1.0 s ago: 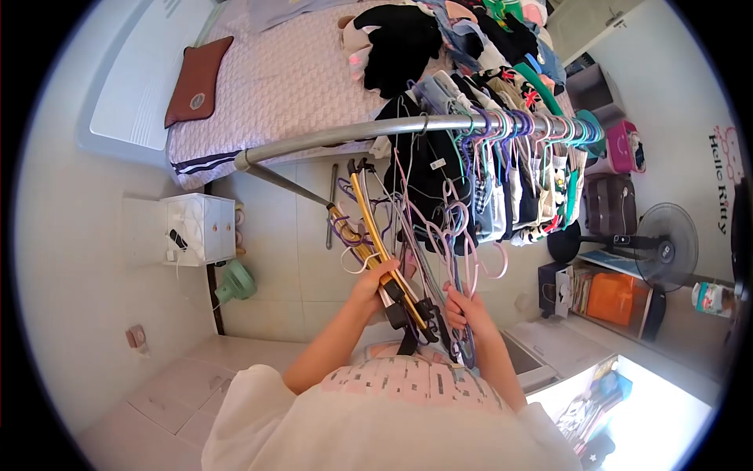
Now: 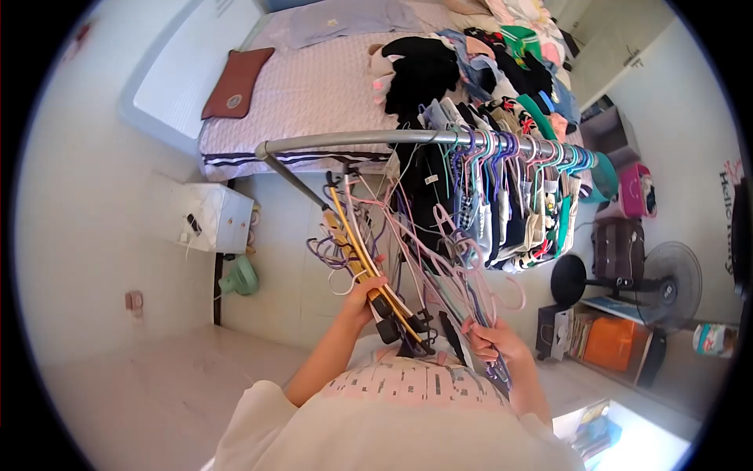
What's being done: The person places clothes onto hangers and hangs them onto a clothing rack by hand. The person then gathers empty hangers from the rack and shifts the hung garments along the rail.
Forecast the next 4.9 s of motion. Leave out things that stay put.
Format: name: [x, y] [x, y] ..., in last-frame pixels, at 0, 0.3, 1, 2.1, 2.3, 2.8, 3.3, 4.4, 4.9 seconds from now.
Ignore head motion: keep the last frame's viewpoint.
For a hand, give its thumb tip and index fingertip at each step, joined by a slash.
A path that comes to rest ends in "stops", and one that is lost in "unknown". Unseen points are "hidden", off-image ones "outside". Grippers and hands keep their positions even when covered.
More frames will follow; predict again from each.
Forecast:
bunch of yellow, purple and metal hangers: [371, 265] [383, 300] [401, 309] [464, 313] [635, 206] [675, 158] [632, 147] [552, 133] [550, 141]
bunch of pink, teal and wire hangers: [465, 280] [513, 293] [563, 238] [614, 103] [661, 117] [706, 215] [649, 159] [573, 127] [569, 131]
left hand: [385, 281]/[382, 258] [408, 320]/[392, 289] [438, 352]/[404, 296] [492, 404]/[456, 316] [599, 342]/[593, 246] [668, 227]/[660, 189] [632, 175]/[626, 166] [556, 188]/[541, 185] [562, 185]/[546, 185]
right hand: [476, 325]/[466, 332] [535, 340]/[525, 348] [583, 302]/[567, 314] [644, 169]/[645, 173] [679, 192]/[680, 198] [699, 258]/[694, 252] [642, 187]/[636, 188] [568, 154]/[572, 142] [566, 149]/[566, 137]

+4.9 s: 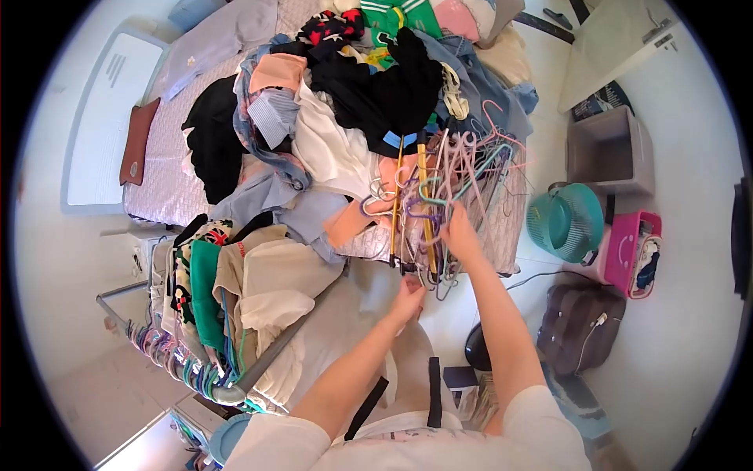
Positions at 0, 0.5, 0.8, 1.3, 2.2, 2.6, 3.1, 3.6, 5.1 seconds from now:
bunch of yellow, purple and metal hangers: [412, 212] [422, 200] [417, 208] stops
bunch of pink, teal and wire hangers: [465, 188] [479, 172] [477, 169] [467, 184] stops
bunch of assorted garments on hangers: [235, 312] [235, 312] [235, 312] [235, 312] [225, 321] [197, 321] [156, 306] [146, 298] [139, 309]
left hand: [427, 287]/[411, 274] [445, 269]/[419, 239] [418, 322]/[410, 304] [340, 399]/[336, 381] [119, 311]/[111, 301] [116, 311]/[114, 307] [112, 310]/[110, 305] [97, 285]/[100, 284] [95, 288]/[99, 279]
right hand: [446, 228]/[456, 200] [439, 190]/[464, 166] [446, 220]/[466, 196] [393, 358]/[387, 352] [227, 384]/[251, 360] [186, 369]/[200, 353] [142, 341]/[149, 318] [143, 338]/[145, 311] [169, 378]/[169, 363]

